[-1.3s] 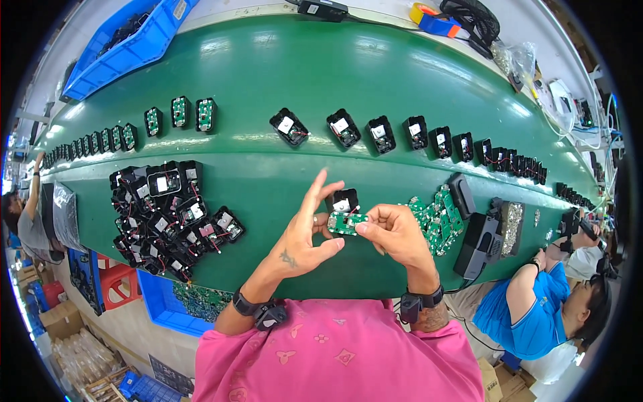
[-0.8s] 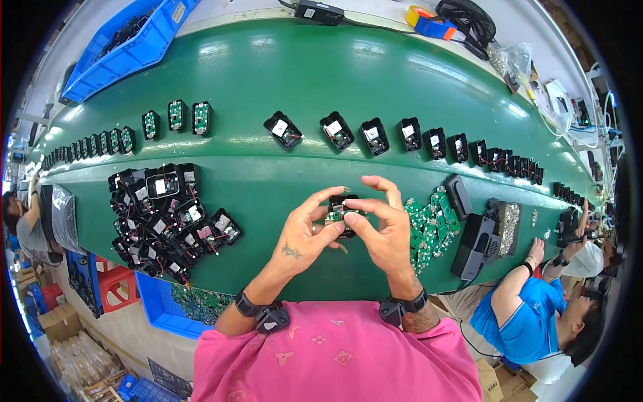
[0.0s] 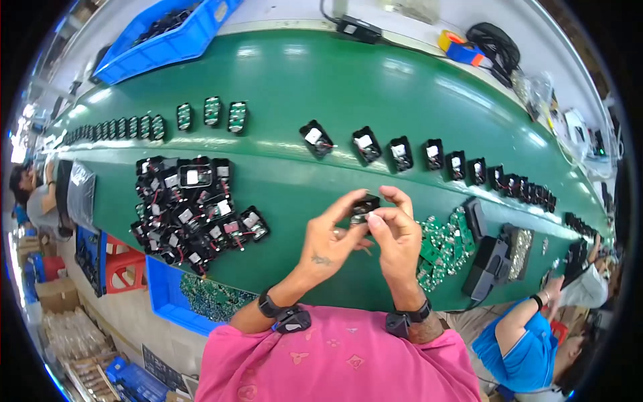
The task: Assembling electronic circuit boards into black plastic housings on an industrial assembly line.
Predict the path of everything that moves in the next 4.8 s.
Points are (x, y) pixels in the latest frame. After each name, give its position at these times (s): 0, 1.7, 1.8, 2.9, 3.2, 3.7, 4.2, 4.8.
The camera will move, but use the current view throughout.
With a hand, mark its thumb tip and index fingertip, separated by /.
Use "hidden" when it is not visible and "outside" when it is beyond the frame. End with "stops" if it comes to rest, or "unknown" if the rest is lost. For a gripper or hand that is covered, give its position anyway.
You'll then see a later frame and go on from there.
black plastic housing: (365, 207) (361, 208) (361, 208) (354, 207) (350, 208) (339, 208) (332, 207) (315, 212)
small green circuit board: (361, 218) (356, 229) (356, 229) (362, 223) (356, 225) (344, 224) (339, 223) (323, 220)
left hand: (364, 224)/(360, 191) (357, 233)/(357, 194) (357, 234)/(357, 195) (347, 233)/(351, 194) (344, 233)/(350, 195) (336, 231)/(333, 190) (329, 232)/(325, 190) (319, 225)/(313, 197)
right hand: (372, 222)/(371, 219) (368, 233)/(365, 223) (369, 233)/(365, 224) (366, 239)/(370, 233) (362, 238)/(367, 234) (353, 237)/(357, 232) (348, 235)/(350, 231) (315, 188)/(314, 171)

